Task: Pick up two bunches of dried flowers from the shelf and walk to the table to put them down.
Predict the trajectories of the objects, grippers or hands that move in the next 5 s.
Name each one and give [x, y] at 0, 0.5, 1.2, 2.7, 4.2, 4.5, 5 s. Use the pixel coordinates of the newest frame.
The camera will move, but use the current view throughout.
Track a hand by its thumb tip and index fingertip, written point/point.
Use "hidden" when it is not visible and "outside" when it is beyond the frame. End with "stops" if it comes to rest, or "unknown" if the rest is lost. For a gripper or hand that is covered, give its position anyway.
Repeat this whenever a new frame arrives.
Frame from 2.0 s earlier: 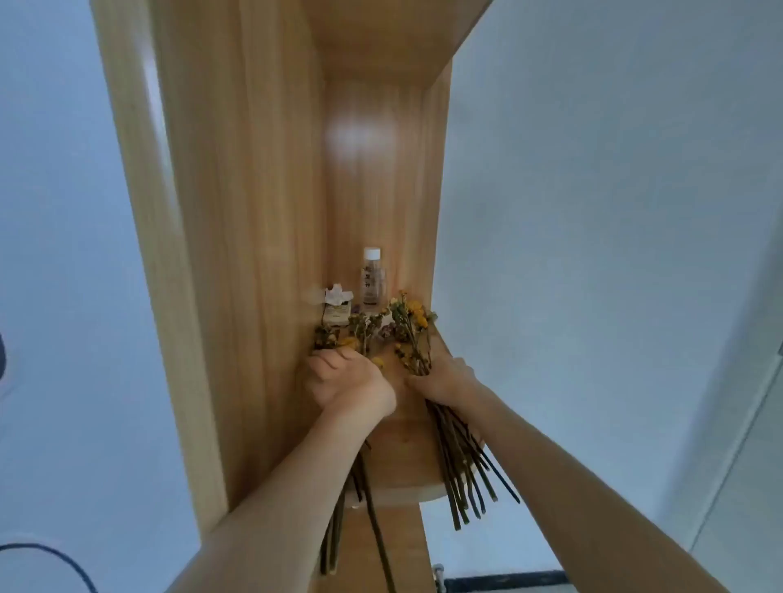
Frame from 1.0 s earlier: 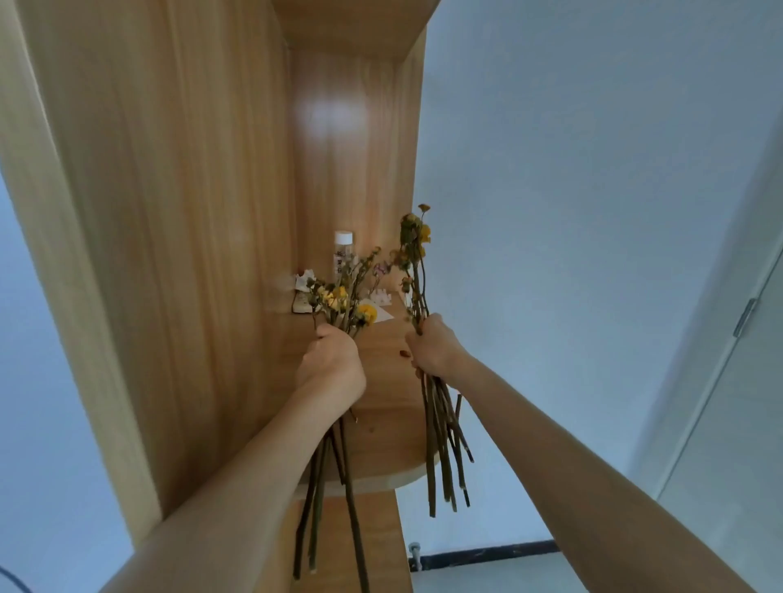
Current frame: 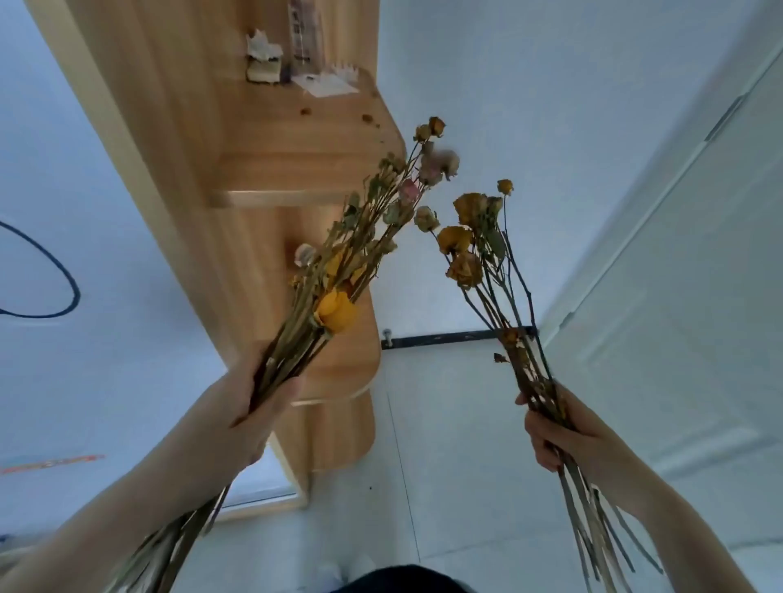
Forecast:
bunch of dried yellow and pink flowers: [279, 364] [295, 493] [300, 592] hidden hidden hidden hidden
bunch of dried orange roses: [532, 379] [523, 530] outside hidden hidden hidden hidden
left hand: [292, 380]/[293, 378] [292, 519]/[297, 513] outside unknown
right hand: [528, 417]/[516, 407] [518, 553]/[508, 546] outside unknown

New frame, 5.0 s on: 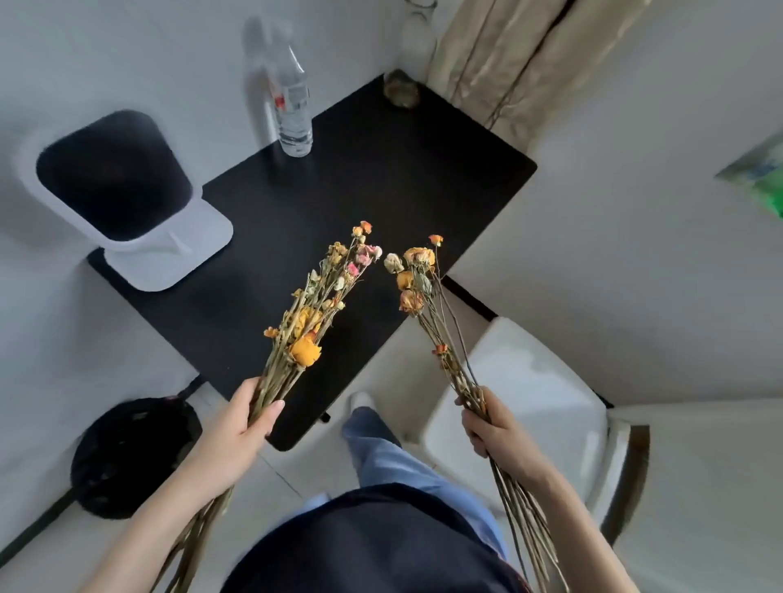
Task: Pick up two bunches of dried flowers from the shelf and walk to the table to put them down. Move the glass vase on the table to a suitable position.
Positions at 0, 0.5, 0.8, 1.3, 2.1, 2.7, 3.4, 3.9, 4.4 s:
bunch of dried yellow and pink flowers: [269, 391] [283, 317] [302, 269] [375, 182] [421, 147] [423, 153] hidden hidden hidden
bunch of dried orange roses: [472, 401] [450, 291] [446, 254] [453, 151] [436, 139] [437, 152] hidden hidden hidden
clear glass vase: [410, 55] [410, 55] [410, 55] [410, 55] [410, 55] [410, 55] [410, 55] [408, 54] [412, 33]
left hand: [284, 403]/[286, 383] [296, 319]/[293, 310] [316, 268]/[312, 263] [387, 179]/[384, 183] [428, 143]/[420, 147] [422, 155]/[417, 166] [412, 85]/[389, 69] [429, 66]/[379, 39] [437, 48]/[387, 21]
right hand: [466, 415]/[463, 411] [442, 302]/[438, 303] [439, 268]/[433, 264] [445, 156]/[438, 153] [430, 141]/[420, 143] [438, 151]/[432, 149] [416, 41]/[436, 18] [405, 25]/[416, 7] [410, 1]/outside

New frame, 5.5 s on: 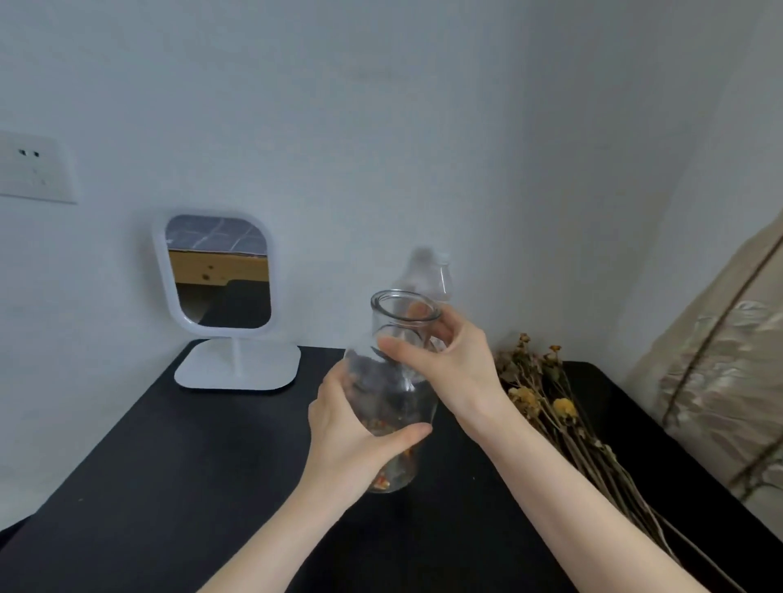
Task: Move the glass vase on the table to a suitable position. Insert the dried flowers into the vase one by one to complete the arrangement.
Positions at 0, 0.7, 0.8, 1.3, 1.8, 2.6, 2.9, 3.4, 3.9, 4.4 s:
short dried stem with yellow flower cluster: hidden hidden hidden hidden hidden hidden [551, 464] [549, 431] [462, 267] [370, 182]
tall leafy dried stem with pale yellow rose: hidden hidden hidden hidden hidden hidden [585, 470] [605, 388] [571, 199] [483, 113]
left hand: [431, 434]/[360, 357] [425, 442]/[358, 370] [423, 441]/[357, 370] [423, 446]/[347, 364] [523, 502]/[534, 474] [563, 454]/[565, 467] [555, 447]/[559, 456] [555, 405]/[562, 413] [472, 242]/[486, 250] [369, 151]/[389, 165]
right hand: [380, 343]/[402, 311] [376, 363]/[396, 325] [375, 362]/[395, 325] [378, 363]/[400, 323] [556, 378]/[554, 375] [572, 444]/[578, 451] [578, 446]/[585, 459] [604, 387]/[597, 397] [559, 217]/[551, 222] [473, 129]/[463, 126]

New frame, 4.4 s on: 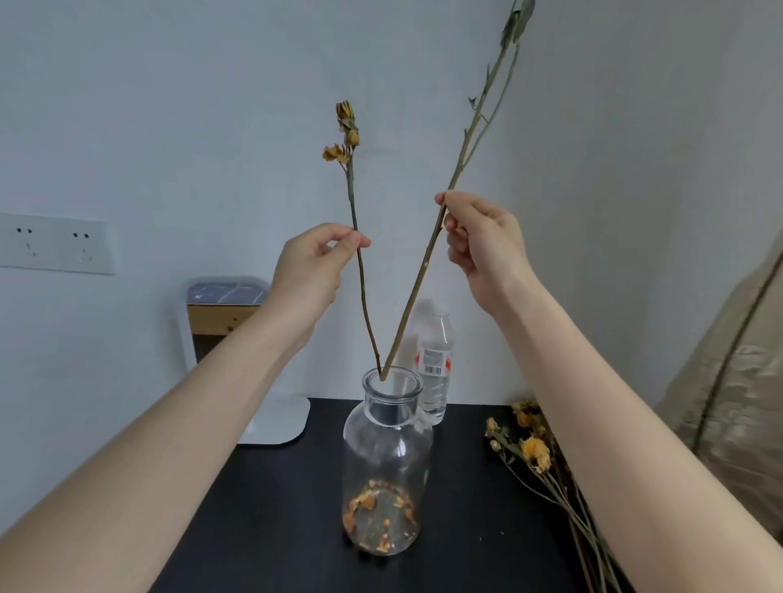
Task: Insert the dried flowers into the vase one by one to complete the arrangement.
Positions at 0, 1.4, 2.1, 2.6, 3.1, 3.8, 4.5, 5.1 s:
short dried stem with yellow flower cluster: [360, 251] [387, 408] [387, 400] stops
tall leafy dried stem with pale yellow rose: [451, 190] [386, 343] stops
large dried yellow rose: hidden hidden [576, 526] [574, 521] [581, 527] [550, 538] stops
left hand: [353, 228]/[370, 239] [397, 377]/[384, 390] [570, 510]/[564, 538] [564, 501]/[559, 513] [565, 470]/[551, 472] [547, 469]/[532, 480] [544, 472]/[529, 480] [554, 479]/[537, 489]
right hand: [445, 203]/[434, 202] [419, 367]/[420, 364] [595, 502]/[603, 511] [579, 501]/[590, 515] [596, 477]/[608, 498] [600, 473]/[622, 498] [598, 489]/[614, 512] [566, 470]/[562, 475]

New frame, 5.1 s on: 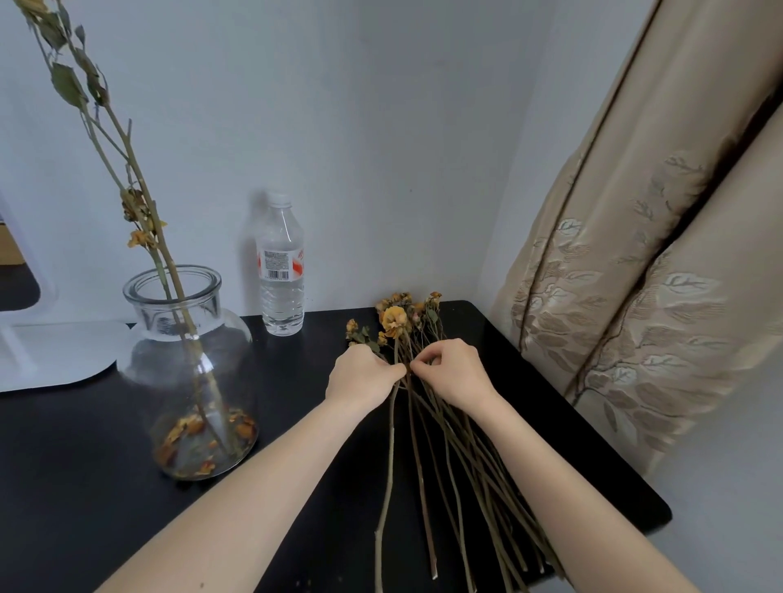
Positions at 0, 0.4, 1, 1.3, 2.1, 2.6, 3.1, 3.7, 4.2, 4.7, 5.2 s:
large dried yellow rose: [391, 422] [381, 411] [243, 162] outside [107, 188] [147, 268] [179, 264] stops
short thin stem with small orange bud: [414, 364] [439, 317] [332, 115] outside [187, 189] [193, 265] [175, 331] [175, 331] [175, 331] [175, 331] hidden
long dried stem with several orange buds: hidden hidden hidden hidden hidden hidden hidden [413, 412] [396, 399] [378, 364] [222, 166]
long dried stem with pink buds: hidden hidden hidden hidden hidden hidden hidden hidden [443, 401] [462, 391] [375, 206]
left hand: [398, 368]/[375, 380] [389, 343]/[380, 366] [218, 77]/[237, 101] outside [81, 127]/[96, 143] [138, 228]/[139, 243] [281, 330]/[269, 372] [414, 397]/[401, 423] [397, 376]/[406, 393] [377, 341]/[389, 357] [218, 180]/[245, 199]
right hand: [411, 358]/[408, 363] [436, 308]/[432, 310] [347, 100]/[334, 102] outside [194, 180]/[187, 182] [189, 259]/[186, 260] [282, 276]/[291, 287] [432, 384]/[438, 391] [432, 376]/[439, 392] [445, 325]/[440, 343] [374, 154]/[354, 165]

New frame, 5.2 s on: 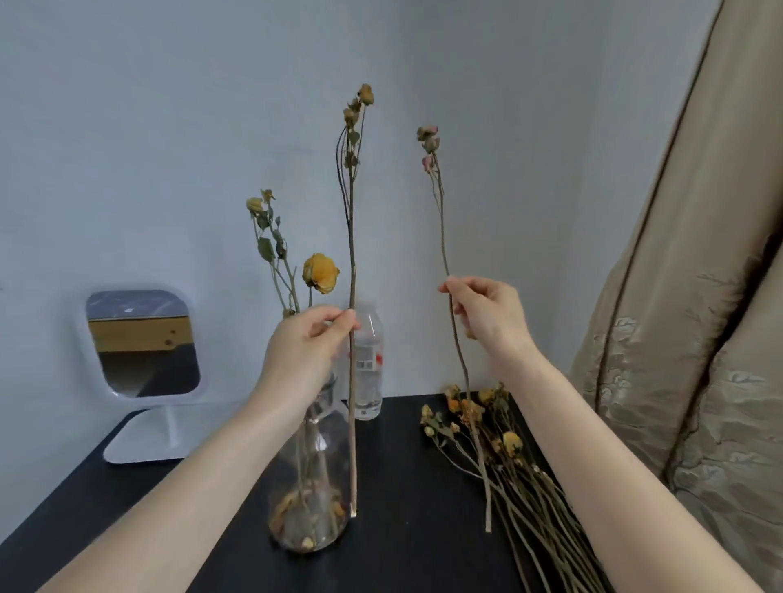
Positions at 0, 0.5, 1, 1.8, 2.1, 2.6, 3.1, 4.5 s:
long dried stem with several orange buds: [352, 300] [258, 159] [270, 208] [299, 332] [297, 342] stops
long dried stem with pink buds: [453, 318] [391, 157] [358, 178] [319, 324] [323, 341] stops
long thin stem with single small orange flower: hidden hidden hidden hidden hidden hidden [508, 530] [445, 448]
branched dried stem with small pale buds: [532, 524] [532, 524] [532, 524] [532, 524] [532, 524] [532, 524] [532, 524] [513, 408]
left hand: [349, 309]/[365, 320] [256, 193]/[276, 205] [271, 242]/[288, 246] [302, 357]/[297, 359] [307, 351]/[291, 355] [449, 501]/[438, 518] [508, 500]/[494, 521] [447, 439]/[448, 447]
right hand: [451, 280]/[437, 290] [393, 170]/[374, 175] [360, 191]/[341, 199] [317, 326]/[316, 340] [312, 341]/[320, 346] [417, 406]/[422, 404] [530, 491]/[538, 488] [507, 378]/[497, 389]

